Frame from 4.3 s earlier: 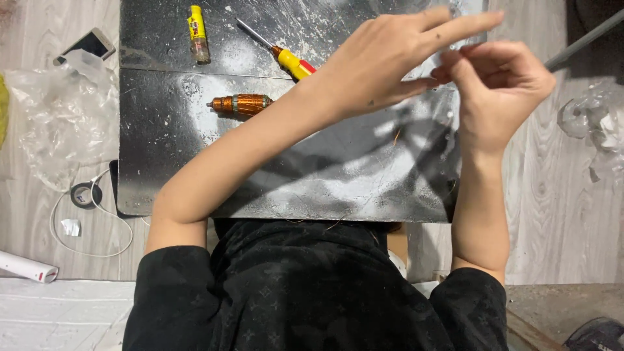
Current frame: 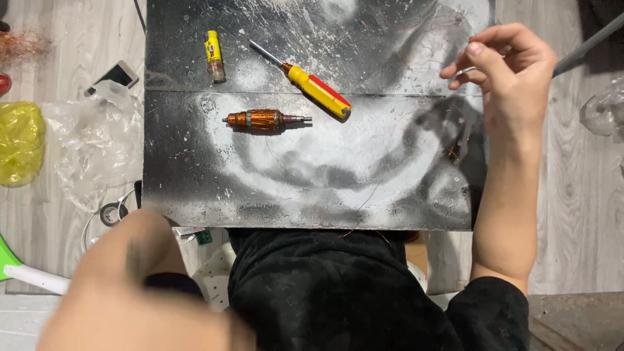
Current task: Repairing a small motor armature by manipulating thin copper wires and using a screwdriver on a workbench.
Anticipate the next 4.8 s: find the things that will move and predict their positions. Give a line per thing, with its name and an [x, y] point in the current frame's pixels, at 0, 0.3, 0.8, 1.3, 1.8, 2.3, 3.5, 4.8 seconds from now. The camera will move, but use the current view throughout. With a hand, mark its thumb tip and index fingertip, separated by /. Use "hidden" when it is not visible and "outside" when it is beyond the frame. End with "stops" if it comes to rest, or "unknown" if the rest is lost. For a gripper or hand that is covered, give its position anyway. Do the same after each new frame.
thin copper wire: [454, 122] [417, 127] [344, 137] [356, 128] [361, 134] [355, 155] [344, 148] [355, 146]
right hand: [466, 45]/[473, 46] [438, 72]/[448, 72] [338, 132]/[347, 131] [375, 106]/[385, 109] [376, 104]/[386, 111] [368, 109]/[375, 117] [343, 127]/[349, 135] [361, 113]/[373, 124]

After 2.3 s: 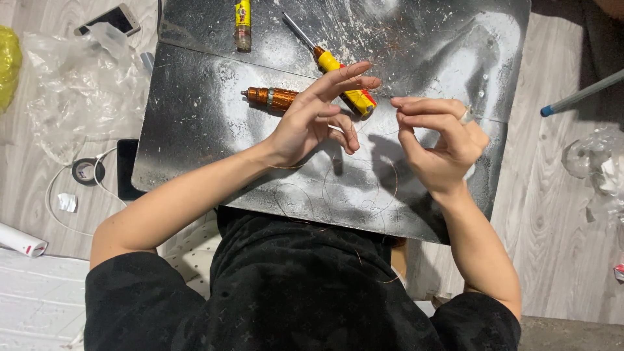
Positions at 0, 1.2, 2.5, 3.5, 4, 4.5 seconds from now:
thin copper wire: [375, 156] [365, 147] [378, 147] [372, 153] [378, 145] [368, 146]
left hand: [343, 108]/[367, 66] [359, 115]/[363, 98] [355, 119]/[372, 88] [366, 134]/[369, 129] [348, 124]/[375, 112] [366, 132]/[365, 128]
right hand: [399, 112]/[407, 121] [370, 125]/[376, 135] [389, 114]/[400, 128] [423, 103]/[425, 99] [392, 117]/[386, 125] [375, 123]/[373, 133]

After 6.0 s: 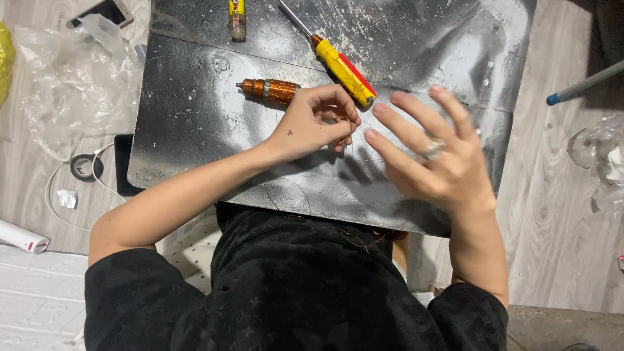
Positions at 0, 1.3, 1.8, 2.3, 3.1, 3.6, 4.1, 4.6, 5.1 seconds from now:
thin copper wire: [353, 132] [362, 145] [365, 148] [370, 149] [378, 148] [377, 146] [377, 143] [377, 139] [377, 144]
left hand: [353, 126]/[354, 121] [363, 154]/[366, 147] [359, 141]/[364, 137] [360, 152]/[370, 139] [368, 156]/[372, 136] [367, 150]/[377, 127] [369, 147]/[380, 97] [366, 142]/[379, 115] [364, 145]/[380, 115]
right hand: [387, 140]/[369, 130] [545, 78]/[538, 89] [447, 104]/[461, 61] [382, 124]/[388, 128] [397, 107]/[399, 119] [408, 100]/[411, 114] [407, 102]/[414, 114] [444, 94]/[447, 109] [514, 74]/[517, 91]

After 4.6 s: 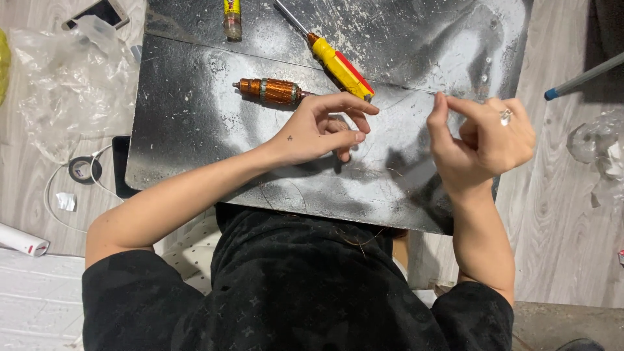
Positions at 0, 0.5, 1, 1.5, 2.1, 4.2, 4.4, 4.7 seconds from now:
thin copper wire: [375, 137] [375, 142] [373, 157] [375, 157] [375, 156] [380, 155] [391, 154] [422, 167]
left hand: [364, 139]/[377, 113] [363, 143]/[378, 112] [360, 147]/[370, 134] [369, 149]/[370, 135] [367, 150]/[371, 135] [365, 123]/[366, 120] [370, 134]/[382, 105] [402, 144]/[409, 133]
right hand: [442, 90]/[446, 105] [513, 68]/[516, 86] [599, 54]/[576, 68] [568, 35]/[584, 23] [483, 68]/[481, 72] unknown

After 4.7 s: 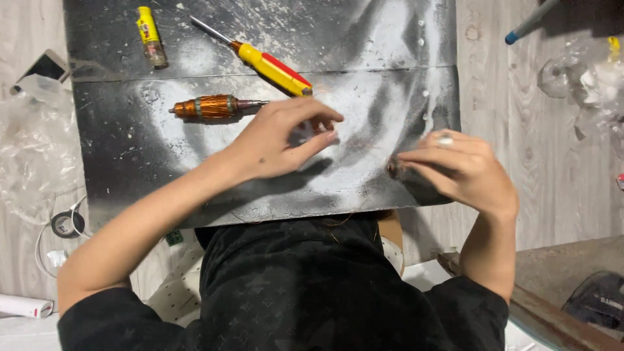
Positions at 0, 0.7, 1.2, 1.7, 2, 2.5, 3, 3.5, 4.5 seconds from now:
thin copper wire: [366, 151] [391, 134] [395, 133] [398, 144] [391, 146] [386, 146] [389, 147] [391, 146] [383, 158]
left hand: [335, 134]/[343, 121] [322, 75]/[356, 27] [383, 128]/[395, 119] [400, 153]/[393, 128] [385, 142]/[389, 115] [373, 145]/[386, 111] [371, 137]/[386, 138] [380, 146]/[391, 130] [374, 156]/[387, 148]
right hand: [405, 171]/[399, 159] [404, 136]/[407, 134] [404, 135]/[405, 133] [404, 142]/[405, 143] [405, 143]/[406, 145] [421, 139]/[423, 139] [449, 131]/[449, 130] [414, 140]/[419, 143] [398, 153]/[405, 123]

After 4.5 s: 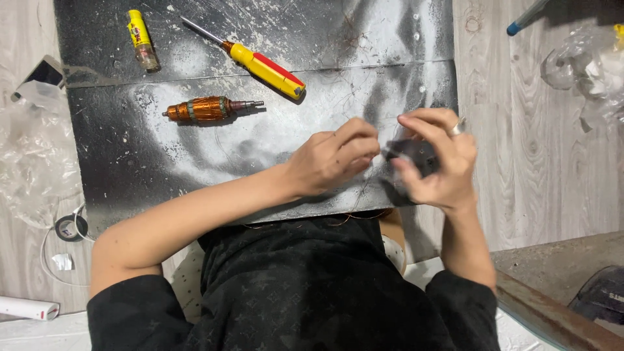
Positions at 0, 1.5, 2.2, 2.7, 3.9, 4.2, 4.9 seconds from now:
thin copper wire: [378, 156] [321, 118] [314, 120] [314, 123] [314, 116] [312, 117] [310, 112]
left hand: [369, 154]/[381, 145] [299, 121]/[309, 87] [284, 117]/[302, 122] [283, 118]/[298, 129] [317, 131]/[309, 117] [308, 123]/[311, 105] [298, 119]/[299, 111]
right hand: [392, 151]/[398, 120] [349, 106]/[343, 105] [330, 109]/[323, 103] [333, 106]/[323, 113] [320, 111]/[316, 114] [316, 118]/[314, 121] [325, 106]/[320, 111]

